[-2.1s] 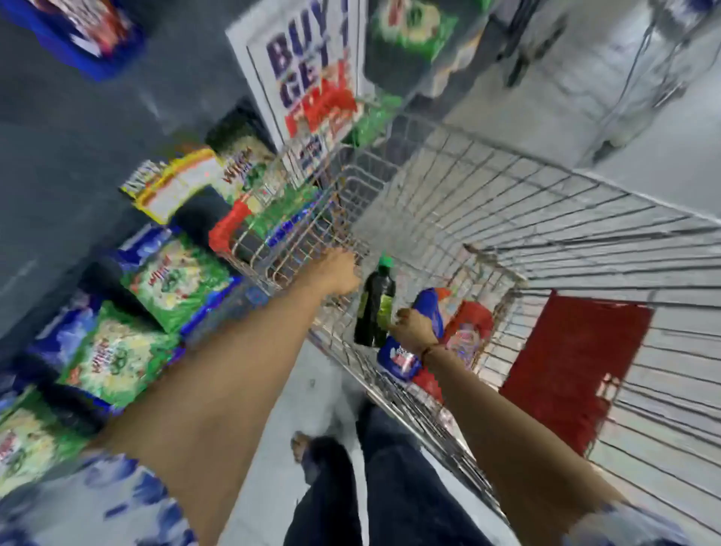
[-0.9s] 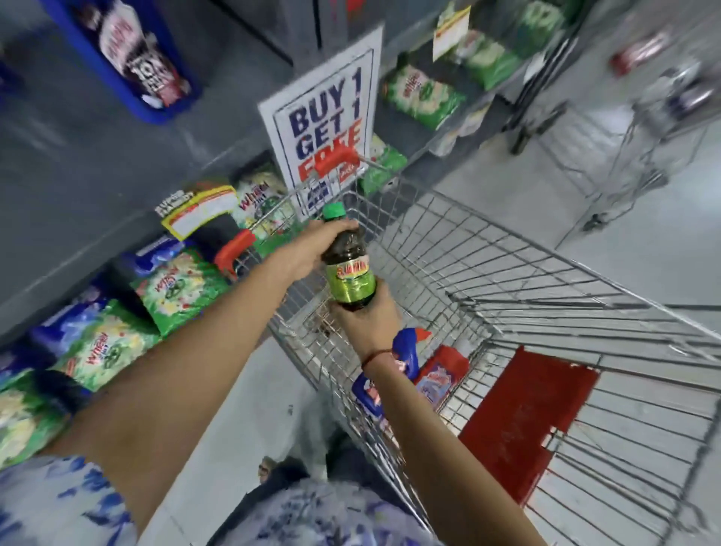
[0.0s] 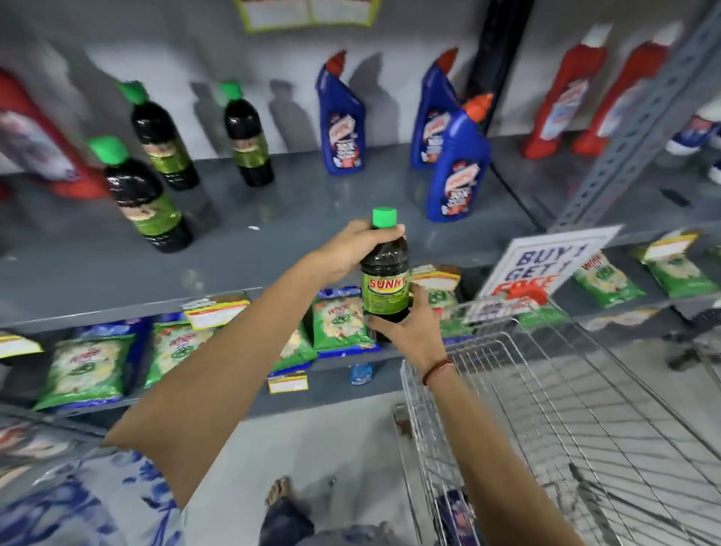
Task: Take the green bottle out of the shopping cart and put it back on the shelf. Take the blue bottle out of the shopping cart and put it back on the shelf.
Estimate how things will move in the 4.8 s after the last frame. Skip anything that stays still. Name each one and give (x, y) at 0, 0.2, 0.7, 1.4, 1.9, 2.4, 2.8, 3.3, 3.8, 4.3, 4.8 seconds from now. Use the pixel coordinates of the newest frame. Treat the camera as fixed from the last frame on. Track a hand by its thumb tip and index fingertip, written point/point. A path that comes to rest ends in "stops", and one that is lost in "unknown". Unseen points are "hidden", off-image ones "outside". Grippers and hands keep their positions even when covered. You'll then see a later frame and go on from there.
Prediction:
dark Sunny bottle with green cap: (385, 270) (315, 229) (253, 187) (251, 194) stops
blue Harpic bottle: (456, 518) (456, 518) (456, 518) (456, 518) (456, 518) (487, 501) (484, 487) (530, 438) (482, 366) (359, 262) (354, 166)
left hand: (403, 231)/(405, 240) (322, 184)/(325, 191) (253, 158)/(256, 153) (344, 253)/(337, 220) (507, 440)/(514, 422) (498, 481)/(485, 479) (506, 467)/(487, 485) (543, 407)/(522, 419) (502, 333)/(481, 348) (371, 234)/(363, 229) (356, 147)/(338, 144)
right hand: (367, 320)/(393, 294) (294, 275)/(323, 251) (236, 229)/(268, 201) (412, 295)/(417, 289) (500, 519)/(503, 532) (456, 501)/(475, 525) (451, 479)/(491, 510) (491, 449)/(535, 449) (442, 391)/(493, 368) (331, 304)/(375, 264) (346, 211)/(381, 165)

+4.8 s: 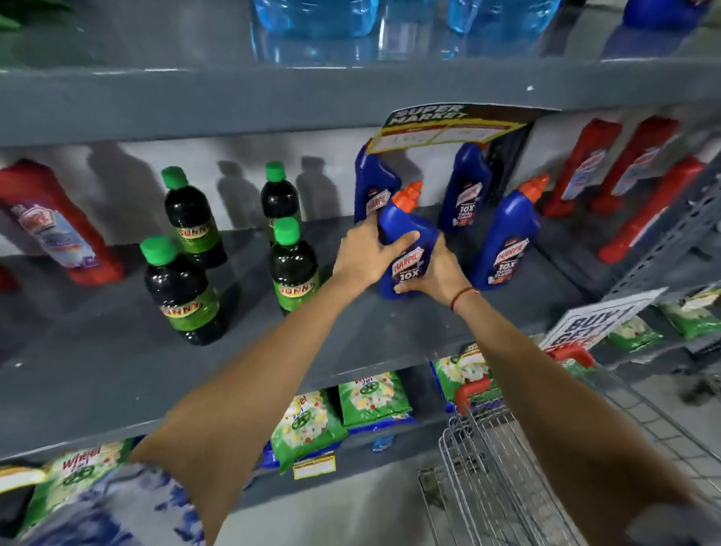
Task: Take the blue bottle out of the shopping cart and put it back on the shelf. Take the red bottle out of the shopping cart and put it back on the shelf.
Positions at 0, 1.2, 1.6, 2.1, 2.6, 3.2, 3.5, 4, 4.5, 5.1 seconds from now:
red Harpic bottle: outside outside outside outside outside (630, 483) (492, 400) (107, 354) outside (52, 301)
left hand: (418, 233)/(390, 225) (612, 542)/(601, 519) outside outside (658, 528)/(642, 533) (628, 435)/(624, 453) (481, 357)/(485, 376) (71, 332)/(91, 325) outside outside
right hand: (395, 289)/(424, 238) outside outside outside outside (575, 517)/(627, 495) (449, 446)/(489, 401) (117, 428)/(169, 363) (18, 371)/(73, 308) (94, 376)/(100, 333)

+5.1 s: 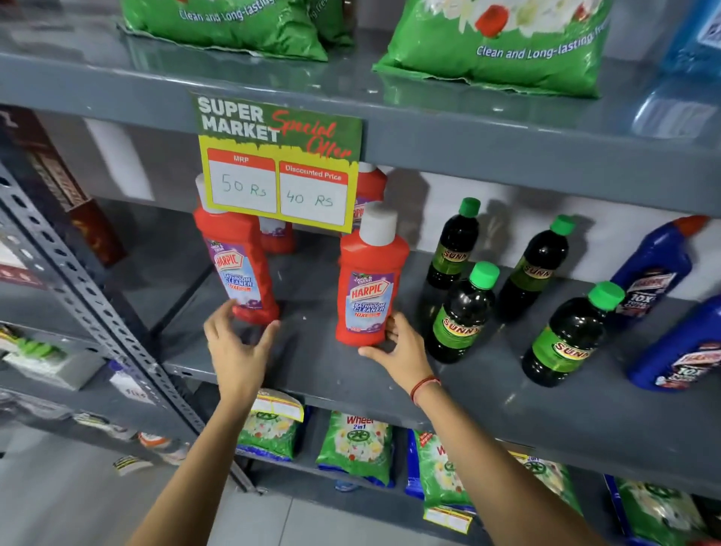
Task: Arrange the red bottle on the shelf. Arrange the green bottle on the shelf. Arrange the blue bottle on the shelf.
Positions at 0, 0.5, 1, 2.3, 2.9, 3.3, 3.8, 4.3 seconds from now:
dark Sunny bottle with green cap: (569, 337) (569, 337) (569, 337) (569, 337) (569, 337) (567, 336) (561, 338) (552, 337)
red Harpic bottle: (370, 284) (353, 283) (349, 281) (336, 281) (333, 276) (333, 276) (333, 276) hidden
red Harpic bottle: (237, 259) (237, 258) (239, 258) (217, 258) (233, 278) (233, 278) hidden hidden
left hand: (278, 326)/(242, 304) (281, 317)/(238, 296) (281, 317)/(237, 296) (264, 320)/(220, 299) (443, 382)/(422, 340) (463, 357)/(436, 330) (462, 362)/(433, 330) (640, 439)/(613, 383)
right hand: (358, 352)/(375, 319) (333, 340)/(354, 305) (329, 338)/(349, 307) (319, 344)/(340, 310) (541, 390)/(590, 378) (518, 368)/(561, 346) (518, 374)/(553, 350) outside

